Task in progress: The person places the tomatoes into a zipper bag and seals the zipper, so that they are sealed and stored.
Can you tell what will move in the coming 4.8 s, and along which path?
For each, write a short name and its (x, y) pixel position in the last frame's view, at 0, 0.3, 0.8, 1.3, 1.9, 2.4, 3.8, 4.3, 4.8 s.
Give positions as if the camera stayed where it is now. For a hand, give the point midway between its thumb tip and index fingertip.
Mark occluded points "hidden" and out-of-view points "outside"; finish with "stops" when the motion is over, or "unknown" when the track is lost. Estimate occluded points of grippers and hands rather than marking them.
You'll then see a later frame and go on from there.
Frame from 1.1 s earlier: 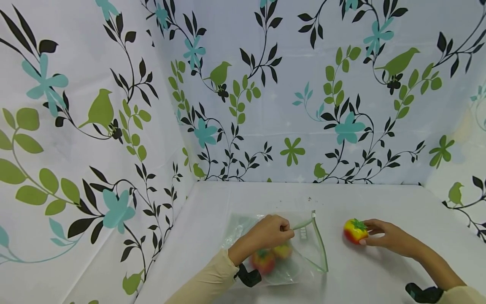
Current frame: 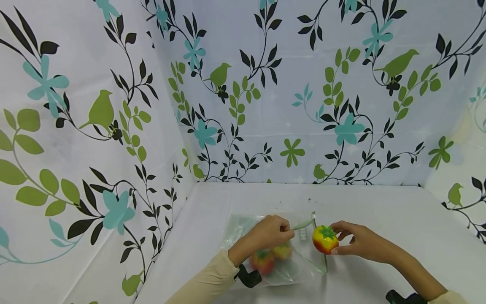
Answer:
clear zipper bag with green seal: (275, 250) (275, 250) (275, 251) (275, 251) (275, 250) (275, 251) (274, 262) stops
yellow-red tomato: (325, 240) (313, 246) (304, 245) (301, 247) (295, 246) hidden (287, 247) stops
yellow-red tomato: (282, 251) (282, 251) (282, 251) (282, 251) (282, 251) (282, 251) (282, 251) (282, 251) (271, 241)
left hand: (282, 235) (282, 235) (284, 236) (284, 236) (284, 235) (285, 236) (294, 218) (303, 209) (301, 217)
right hand: (325, 240) (313, 245) (302, 248) (300, 249) (294, 246) unknown

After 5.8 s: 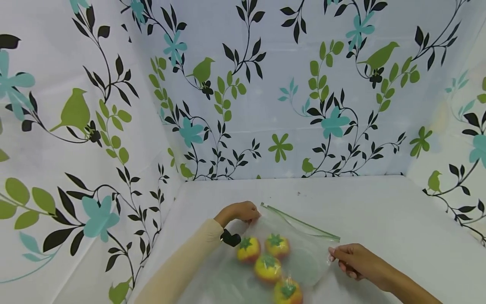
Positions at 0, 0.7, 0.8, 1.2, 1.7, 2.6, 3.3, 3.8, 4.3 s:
yellow-red tomato: (277, 246) (273, 255) stops
yellow-red tomato: (288, 293) (301, 295) (300, 295) (302, 294) (302, 293) (301, 289) stops
yellow-red tomato: (268, 269) (273, 282) stops
yellow-red tomato: (248, 250) (245, 270) stops
left hand: (252, 217) (240, 226) (239, 224) (236, 223) (235, 225) (233, 221) (232, 221) (231, 222) (228, 222)
right hand: (326, 254) (312, 237) (311, 235) (310, 232) (310, 230) (278, 221) (239, 219) (232, 222) (231, 222)

